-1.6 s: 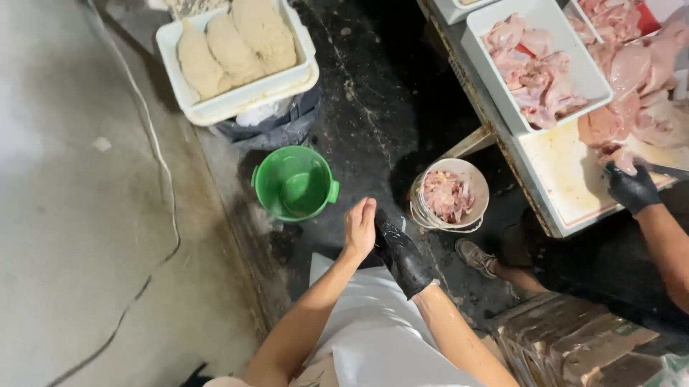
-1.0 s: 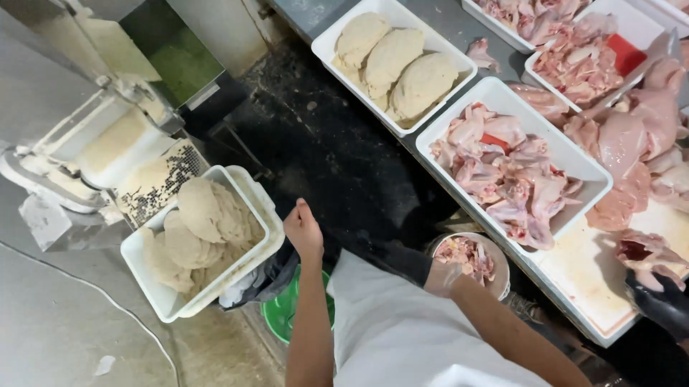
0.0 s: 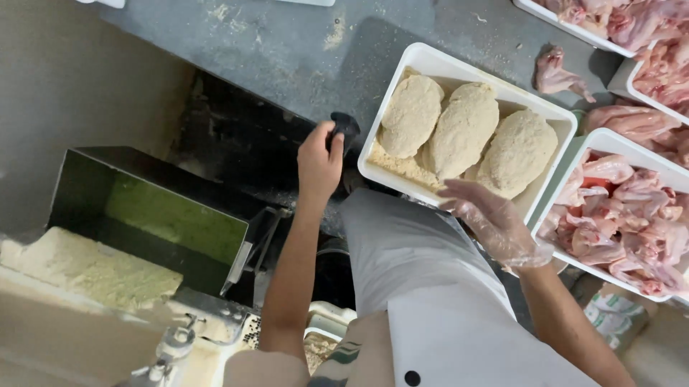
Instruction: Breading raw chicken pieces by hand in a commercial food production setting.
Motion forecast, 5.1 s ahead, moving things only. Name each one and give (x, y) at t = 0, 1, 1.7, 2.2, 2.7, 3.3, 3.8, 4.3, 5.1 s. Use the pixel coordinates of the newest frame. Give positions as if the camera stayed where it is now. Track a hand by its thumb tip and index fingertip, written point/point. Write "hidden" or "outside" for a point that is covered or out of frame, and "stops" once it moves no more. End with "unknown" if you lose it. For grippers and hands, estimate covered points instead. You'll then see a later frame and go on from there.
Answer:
clear plastic glove: (495, 224) (392, 144) (362, 109) (362, 90) (358, 83) stops
left hand: (342, 133)/(339, 129) (376, 140)/(382, 148) (314, 73)/(315, 70) (351, 47)/(371, 19) (380, 205)/(374, 185) (298, 190)/(294, 173) (245, 117)/(239, 107) (205, 102)/(204, 97) outside
right hand: (460, 202)/(444, 184) (385, 116)/(368, 102) (490, 155)/(481, 136) (490, 184)/(479, 172) (450, 184)/(451, 184) (422, 168)/(412, 159) (325, 130)/(324, 120) (293, 70)/(293, 58) (198, 12)/outside

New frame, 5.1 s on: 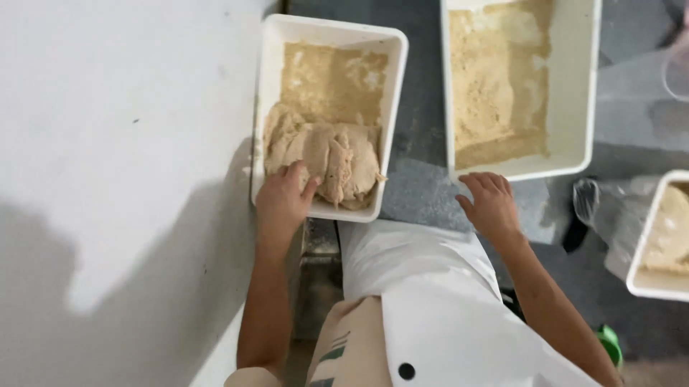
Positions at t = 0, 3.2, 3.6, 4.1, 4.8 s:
white plastic tub with crumb residue: (519, 84) (597, 138) (610, 115) (602, 113) (570, 103)
blue plastic colander: hidden (422, 202) (472, 174) (478, 183) (478, 183)
left hand: (319, 178)/(303, 167) (334, 274)/(316, 269) (431, 204)/(422, 187) (420, 202)/(415, 181) (454, 175)/(441, 152)
right hand: (456, 199)/(459, 181) outside outside (675, 197)/(677, 220) (660, 181)/(659, 212)

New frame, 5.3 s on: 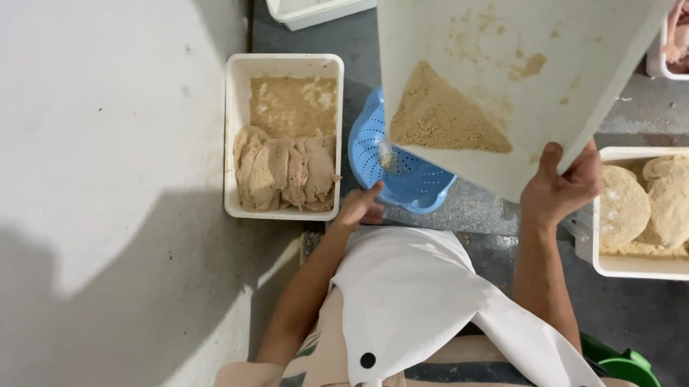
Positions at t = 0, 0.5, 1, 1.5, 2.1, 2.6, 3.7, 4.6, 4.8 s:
black rubber glove: (542, 216) (542, 216) (542, 216) (542, 216) (542, 216) (542, 216) (542, 216) outside (429, 5)
clear plastic glove: (570, 192) (570, 192) (570, 192) (570, 192) (570, 192) (570, 192) (518, 203) outside outside
white plastic tub with crumb residue: (506, 81) (398, 23) outside outside (439, 32) (425, 148) (449, 141) stops
blue plastic colander: (398, 159) (327, 126) (283, 111) (284, 101) (272, 92) (279, 101) stops
left hand: (382, 181)/(378, 197) (300, 160)/(302, 177) (267, 158)/(276, 163) (269, 151)/(280, 155) (272, 135)/(282, 136) (262, 148)/(233, 143) (497, 194)/(511, 174) outside (423, 1)/outside
right hand: (560, 139)/(565, 161) (466, 82)/(478, 87) (386, 72)/(399, 97) (407, 69)/(414, 91) (506, 87)/(522, 80) (470, 189)/(476, 190) (549, 208)/(543, 205) (580, 203)/(582, 190) (545, 259)/(546, 248)

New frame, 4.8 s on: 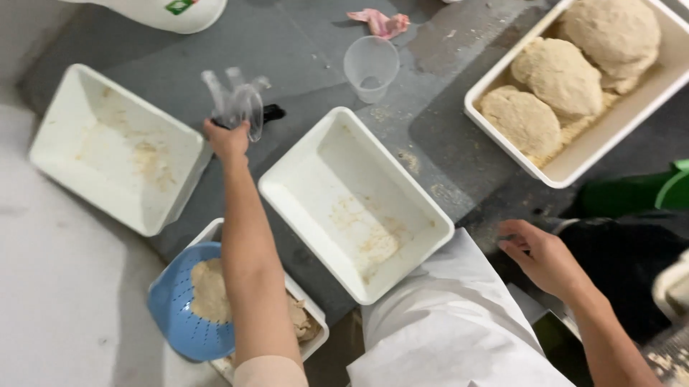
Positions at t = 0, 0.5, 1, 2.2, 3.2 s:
black rubber glove: (256, 115) (248, 141) stops
white plastic tub with crumb residue: (356, 204) (350, 203) (360, 195) (365, 191) (355, 197)
small breaded chicken cutlet: (521, 124) (521, 124) (530, 118) (429, 137) (334, 166)
left hand: (247, 122)/(209, 122) (338, 254)/(307, 250) (367, 260)/(353, 259) (362, 260)/(352, 257) (364, 263)/(353, 264)
right hand: (503, 246)/(498, 231) (563, 143)/(581, 124) (540, 136)/(553, 133) (444, 143)/(438, 110) (577, 122)/(597, 108)

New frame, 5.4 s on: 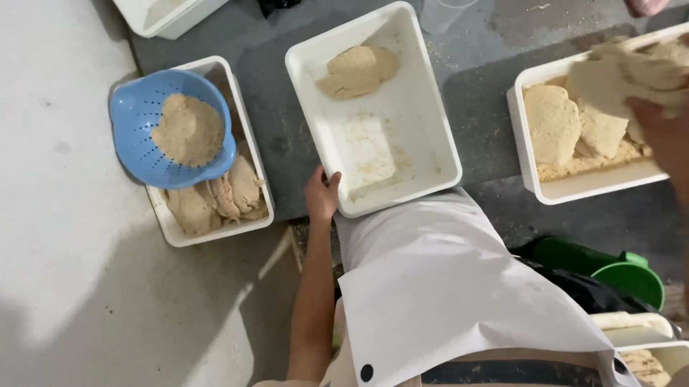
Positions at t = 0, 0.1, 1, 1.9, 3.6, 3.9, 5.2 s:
long breaded chicken cutlet: (627, 81) (524, 82) (374, 118) stops
oval breaded chicken cutlet: (688, 85) (688, 85) (688, 85) (684, 78) outside outside (384, 168)
large breaded chicken cutlet: hidden hidden hidden hidden outside outside (664, 87)
left hand: (339, 172)/(325, 168) (338, 170)/(324, 166) (337, 173)/(332, 177) (341, 170)/(336, 176) (342, 173)/(337, 173) (338, 172)/(333, 173) (335, 174)/(330, 180)
right hand: (631, 97)/(649, 81) (536, 109)/(578, 42) (583, 101)/(597, 88) (685, 104)/outside outside outside outside

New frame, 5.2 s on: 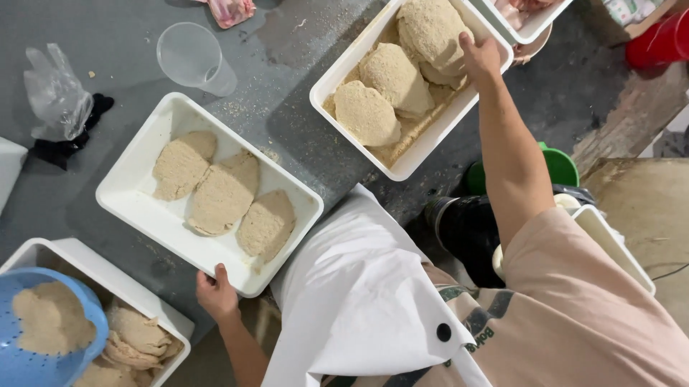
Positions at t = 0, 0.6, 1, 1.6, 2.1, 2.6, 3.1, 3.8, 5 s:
large breaded chicken cutlet: (434, 32) (436, 46) (439, 45) (439, 36) (481, 38) (413, 71) (267, 228) stops
left hand: (218, 265)/(219, 271) (220, 262)/(222, 270) (220, 261)/(223, 272) (221, 261)/(214, 268) (224, 267)/(221, 268) (226, 263)/(227, 266) (178, 291)/(194, 281) (244, 273)/(207, 270) (250, 263)/(206, 264)
right hand: (462, 32)/(471, 46) (450, 43)/(468, 37) (462, 35)/(467, 29) (447, 28)/(482, 7) (486, 43)/outside (423, 86)/(420, 50) (265, 222)/(267, 203) (426, 60)/(430, 65) (390, 82)/(377, 50)

